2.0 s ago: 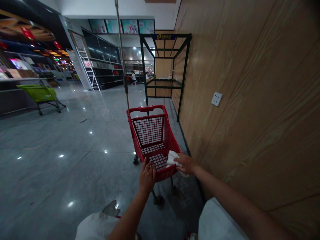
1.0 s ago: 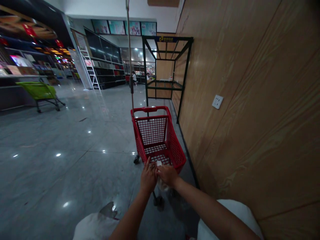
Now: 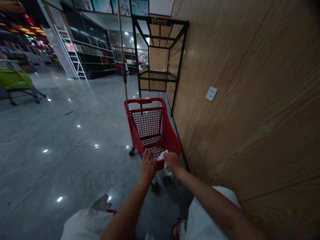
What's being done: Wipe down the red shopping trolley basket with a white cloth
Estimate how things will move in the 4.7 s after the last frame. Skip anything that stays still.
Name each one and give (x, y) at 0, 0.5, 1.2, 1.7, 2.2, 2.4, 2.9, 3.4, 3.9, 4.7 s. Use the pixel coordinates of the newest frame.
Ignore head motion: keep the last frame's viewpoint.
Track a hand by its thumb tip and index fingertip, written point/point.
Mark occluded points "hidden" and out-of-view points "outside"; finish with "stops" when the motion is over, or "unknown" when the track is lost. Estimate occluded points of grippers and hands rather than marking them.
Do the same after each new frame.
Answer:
red shopping trolley: (151, 135) (154, 136) (156, 136) (155, 138) (154, 138) (154, 139) (152, 141) (144, 143) (141, 142) (146, 140)
white cloth: (165, 161) (172, 159) (171, 159) (171, 160) (165, 165) (174, 161) (168, 164) (149, 162) (140, 163) (145, 157)
left hand: (154, 158)/(155, 153) (155, 160)/(155, 152) (156, 160)/(157, 152) (154, 163)/(156, 156) (160, 168)/(158, 168) (157, 169)/(156, 169) (150, 169)/(150, 174) (131, 161)/(131, 167) (129, 164)/(133, 158) (133, 167)/(139, 160)
right hand: (165, 156)/(164, 157) (171, 156)/(171, 157) (171, 158)/(170, 160) (171, 163)/(169, 160) (166, 166)/(163, 163) (174, 164)/(172, 160) (172, 168)/(166, 167) (154, 166)/(150, 165) (140, 166)/(134, 163) (151, 161)/(144, 159)

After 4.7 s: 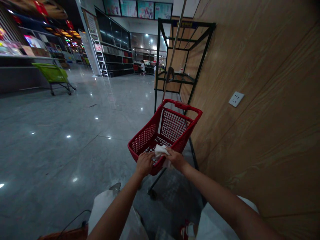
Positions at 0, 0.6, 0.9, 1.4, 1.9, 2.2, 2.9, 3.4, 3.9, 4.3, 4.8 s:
red shopping trolley: (164, 137) (164, 135) (164, 135) (166, 135) (173, 136) (177, 135) (182, 138) (181, 141) (182, 141) (179, 140) (179, 142)
white cloth: (162, 153) (162, 153) (161, 162) (158, 154) (185, 143) (173, 145) (178, 149) (205, 146) (185, 153) (206, 146) (179, 154)
left hand: (151, 160)/(157, 154) (152, 157)/(154, 160) (151, 156)/(153, 159) (148, 154)/(151, 156) (161, 152)/(158, 149) (161, 148)/(160, 150) (162, 149)/(158, 154) (155, 151)/(155, 146) (178, 154)/(178, 148) (172, 152)/(171, 148) (173, 155)/(170, 150)
right hand: (168, 157)/(161, 154) (161, 158)/(160, 152) (157, 161)/(156, 155) (159, 155)/(157, 152) (183, 142)/(181, 141) (174, 146)/(172, 144) (179, 148)/(177, 147) (204, 145)/(198, 142) (185, 149)/(181, 147) (206, 144)/(201, 140) (178, 150)/(175, 148)

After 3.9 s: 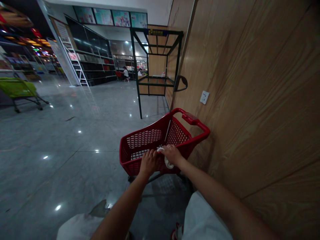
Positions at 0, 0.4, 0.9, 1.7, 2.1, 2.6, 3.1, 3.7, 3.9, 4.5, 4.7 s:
red shopping trolley: (161, 144) (158, 144) (158, 146) (154, 148) (151, 149) (147, 143) (137, 141) (134, 142) stops
white cloth: (165, 156) (182, 146) (159, 158) (161, 162) (186, 151) (167, 141) (164, 139) (159, 129) (150, 134) (164, 136) (159, 138)
left hand: (158, 158)/(158, 152) (152, 157)/(151, 153) (153, 161)/(150, 155) (150, 162)/(146, 156) (143, 162)/(142, 157) (146, 148)/(141, 142) (163, 142)/(156, 132) (161, 154)/(154, 157) (156, 158)/(149, 161) (134, 157)/(128, 163) (119, 148)/(119, 152)
right hand: (164, 152)/(161, 150) (182, 144)/(178, 141) (158, 155)/(155, 152) (157, 157)/(152, 154) (190, 144)/(186, 143) (167, 145)/(168, 143) (160, 135)/(157, 134) (161, 129)/(160, 129) (154, 141)/(152, 140) (159, 129)/(157, 130) (155, 134)/(151, 132)

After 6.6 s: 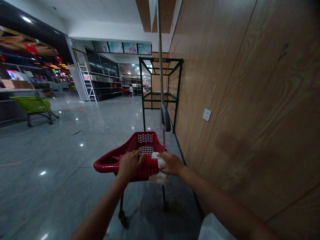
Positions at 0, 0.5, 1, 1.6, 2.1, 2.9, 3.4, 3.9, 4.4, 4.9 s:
red shopping trolley: (136, 155) (135, 156) (141, 156) (143, 157) (144, 156) (151, 158) (150, 158) (152, 159) (156, 161) (158, 161)
white cloth: (159, 166) (144, 162) (146, 170) (160, 178) (165, 158) (158, 155) (141, 172) (151, 171) (149, 177) (167, 173)
left hand: (143, 154)/(141, 154) (131, 155)/(132, 158) (138, 158)/(138, 159) (143, 159)/(141, 159) (137, 155)/(137, 153) (155, 160)/(147, 167) (143, 164)/(136, 171) (137, 163)/(132, 169) (131, 161)/(130, 162) (150, 164)/(147, 169)
right hand: (160, 170)/(156, 156) (143, 173)/(140, 158) (139, 162)/(136, 156) (154, 161)/(152, 156) (170, 163)/(163, 158) (162, 155)/(159, 149) (143, 157)/(141, 157) (153, 169)/(154, 166) (148, 173)/(147, 169) (166, 170)/(165, 165)

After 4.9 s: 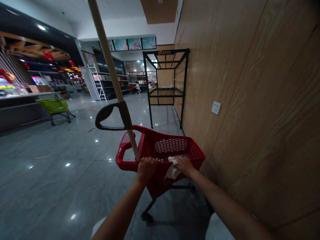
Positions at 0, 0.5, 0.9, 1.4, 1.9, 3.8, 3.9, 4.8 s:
red shopping trolley: (163, 156) (161, 156) (162, 157) (162, 163) (166, 168) (154, 153) stops
white cloth: (173, 168) (165, 170) (167, 173) (186, 176) (190, 183) (174, 173) (173, 174) (159, 189)
left hand: (156, 159)/(153, 164) (153, 159)/(151, 164) (152, 160)/(150, 164) (151, 162)/(149, 166) (156, 168)/(155, 171) (153, 169)/(155, 170) unknown
right hand: (172, 165)/(171, 160) (167, 165)/(165, 164) (164, 168)/(162, 164) (185, 171)/(182, 168) (191, 177)/(188, 172) (175, 175)/(171, 171) (173, 176)/(169, 171) (156, 188)/(153, 179)

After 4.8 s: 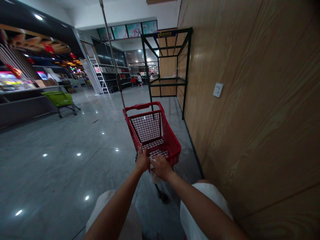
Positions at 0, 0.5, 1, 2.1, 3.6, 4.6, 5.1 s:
white cloth: (154, 170) (161, 158) (171, 157) (155, 166) (164, 167) (161, 166) (159, 158)
left hand: (147, 158)/(148, 146) (147, 157)/(148, 146) (146, 158)/(147, 146) (146, 159)/(148, 148) (155, 162)/(155, 166) (153, 162)/(154, 168) (157, 155)/(159, 158)
right hand: (152, 169)/(149, 161) (165, 162)/(159, 158) (173, 158)/(167, 153) (155, 171)/(150, 163) (156, 165)/(152, 158) (159, 168)/(161, 155) (167, 153)/(160, 151)

